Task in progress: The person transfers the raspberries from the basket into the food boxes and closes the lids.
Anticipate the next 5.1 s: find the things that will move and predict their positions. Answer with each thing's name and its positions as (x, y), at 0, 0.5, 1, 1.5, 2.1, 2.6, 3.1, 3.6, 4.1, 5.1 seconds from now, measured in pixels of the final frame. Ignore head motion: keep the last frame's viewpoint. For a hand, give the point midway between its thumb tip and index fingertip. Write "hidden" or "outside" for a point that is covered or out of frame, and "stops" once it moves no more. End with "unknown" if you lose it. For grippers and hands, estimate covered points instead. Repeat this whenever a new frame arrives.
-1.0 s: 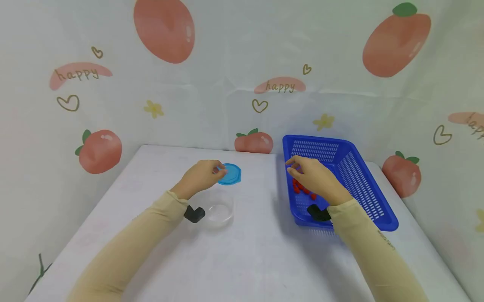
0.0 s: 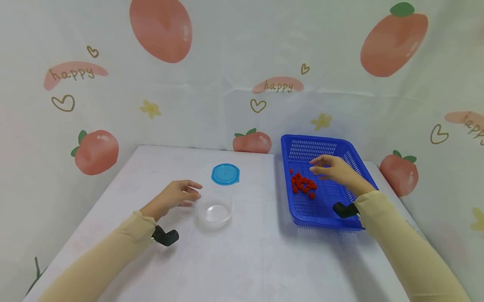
red raspberry: (312, 196) (312, 196) (312, 196) (312, 196) (311, 195) (310, 195) (311, 194) (313, 189) (312, 176) (276, 172)
right hand: (309, 167) (315, 172) (314, 180) (311, 189) (310, 196) (310, 199) (311, 198) (313, 193) (310, 179) (272, 173)

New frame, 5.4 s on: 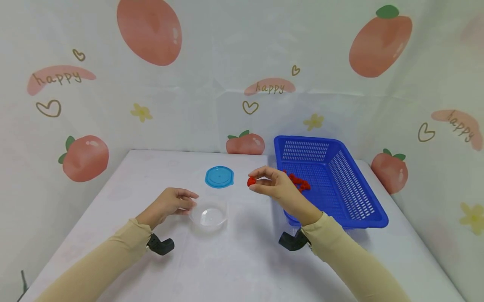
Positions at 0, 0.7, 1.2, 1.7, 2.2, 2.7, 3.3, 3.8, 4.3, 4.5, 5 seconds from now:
red raspberry: (251, 181) (231, 198) (225, 204) (222, 204) (222, 206) (212, 209) stops
right hand: (248, 183) (226, 201) (220, 206) (218, 207) (218, 209) (218, 209) (219, 207) (221, 205) (242, 195) (258, 182) (298, 147)

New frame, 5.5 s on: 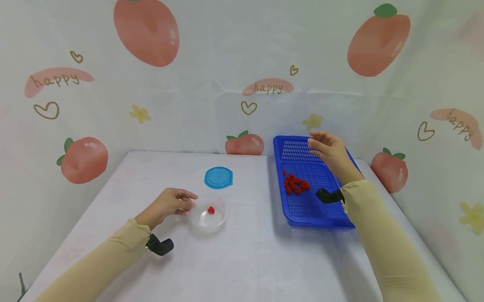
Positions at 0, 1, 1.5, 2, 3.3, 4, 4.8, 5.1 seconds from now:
red raspberry: (308, 187) (308, 187) (308, 187) (306, 186) (304, 184) (304, 174) (295, 163) (290, 163)
right hand: (309, 137) (309, 171) (305, 185) (305, 188) (304, 186) (303, 176) (295, 164) (289, 164)

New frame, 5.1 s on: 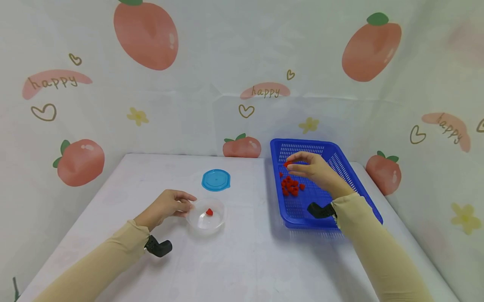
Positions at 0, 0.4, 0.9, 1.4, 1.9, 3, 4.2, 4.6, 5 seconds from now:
red raspberry: (287, 164) (274, 169) (254, 181) (234, 199) (223, 207) (219, 210) (202, 227) stops
right hand: (286, 166) (272, 171) (252, 183) (232, 201) (219, 209) (215, 211) (218, 209) (224, 205) (239, 196)

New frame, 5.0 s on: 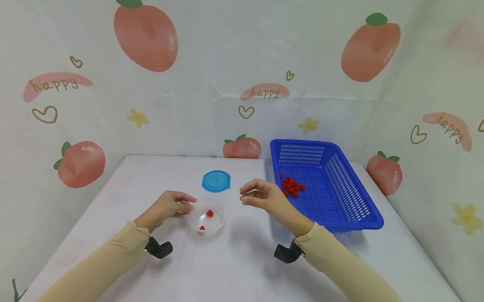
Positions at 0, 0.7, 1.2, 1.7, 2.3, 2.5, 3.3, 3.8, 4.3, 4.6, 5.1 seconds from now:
red raspberry: (302, 188) (302, 188) (302, 188) (302, 188) (302, 188) (302, 188) (302, 188) (302, 187) (303, 184) (302, 176) (299, 161)
right hand: (239, 197) (281, 160) (297, 153) (305, 161) (304, 174) (304, 177) (301, 187) (300, 189) (300, 186) (299, 178) (300, 163)

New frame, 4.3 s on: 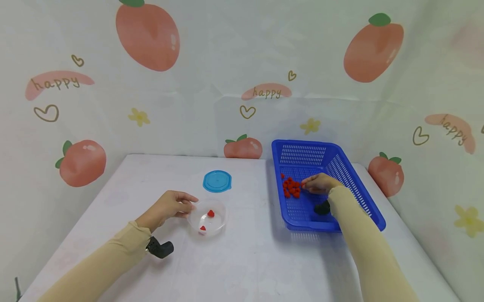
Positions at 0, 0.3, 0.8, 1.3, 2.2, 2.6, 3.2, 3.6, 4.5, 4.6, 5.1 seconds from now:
red raspberry: (304, 185) (303, 177) (301, 161) (296, 161) (250, 183) (232, 201) (225, 211) stops
right hand: (302, 187) (301, 179) (301, 163) (297, 162) (249, 184) (229, 204) (221, 214) (220, 214) stops

